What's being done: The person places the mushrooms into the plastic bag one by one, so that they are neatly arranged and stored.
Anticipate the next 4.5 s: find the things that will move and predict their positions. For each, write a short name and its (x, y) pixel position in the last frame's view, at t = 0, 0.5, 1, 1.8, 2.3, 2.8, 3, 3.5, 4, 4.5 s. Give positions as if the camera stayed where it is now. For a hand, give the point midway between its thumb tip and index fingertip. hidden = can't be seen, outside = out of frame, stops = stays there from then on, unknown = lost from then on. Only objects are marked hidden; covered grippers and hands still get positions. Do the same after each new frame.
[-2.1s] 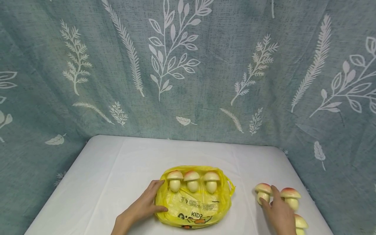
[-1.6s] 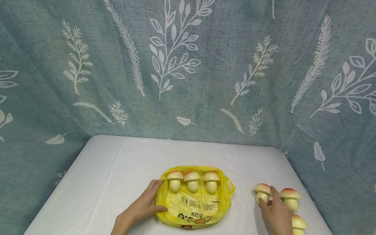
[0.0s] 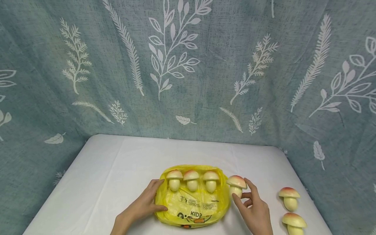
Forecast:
cream mushroom with red-tipped cap: (236, 185) (220, 190) (213, 194) (211, 201) stops
right hand: (241, 183) (225, 187) (216, 191) (214, 197) (214, 198) (214, 197) (214, 197) (215, 198) (215, 197) (229, 189)

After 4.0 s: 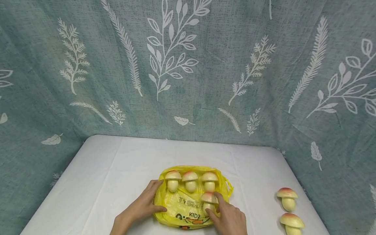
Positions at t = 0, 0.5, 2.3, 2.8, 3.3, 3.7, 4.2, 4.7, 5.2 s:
cream mushroom with red-tipped cap: (292, 224) (292, 224) hidden hidden (295, 223) (293, 219) (288, 211) (270, 203) (245, 197)
right hand: (213, 198) (227, 190) unknown

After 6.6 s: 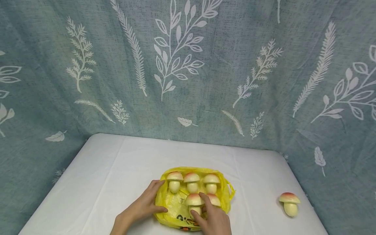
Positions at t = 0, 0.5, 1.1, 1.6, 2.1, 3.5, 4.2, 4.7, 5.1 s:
right hand: (198, 198) (196, 201) (197, 201) (198, 200) (206, 200) (290, 191) (289, 195) (291, 196) (292, 198)

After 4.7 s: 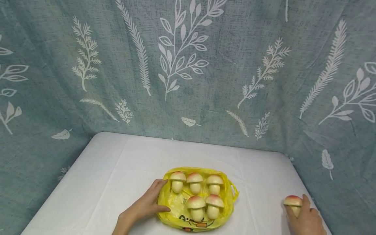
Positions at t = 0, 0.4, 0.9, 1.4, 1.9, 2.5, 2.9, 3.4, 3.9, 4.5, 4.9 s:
cream mushroom with red-tipped cap: (294, 205) (293, 205) (292, 206) (288, 201) (278, 193) (254, 189) (231, 189) (201, 195) (179, 200) (176, 202) (174, 204)
right hand: (297, 199) (297, 201) (296, 202) (294, 198) (285, 189) (260, 185) (237, 184) (208, 188) (185, 193) (182, 196) (180, 198)

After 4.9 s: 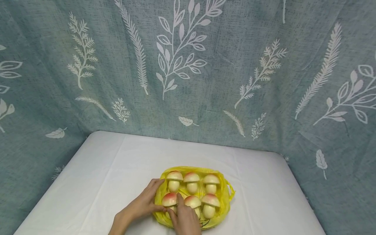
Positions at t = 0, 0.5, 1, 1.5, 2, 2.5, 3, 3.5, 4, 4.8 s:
right hand: (177, 198) (176, 196) (176, 196) (177, 197) (177, 197) (183, 196) (188, 195) (190, 195) (193, 195) unknown

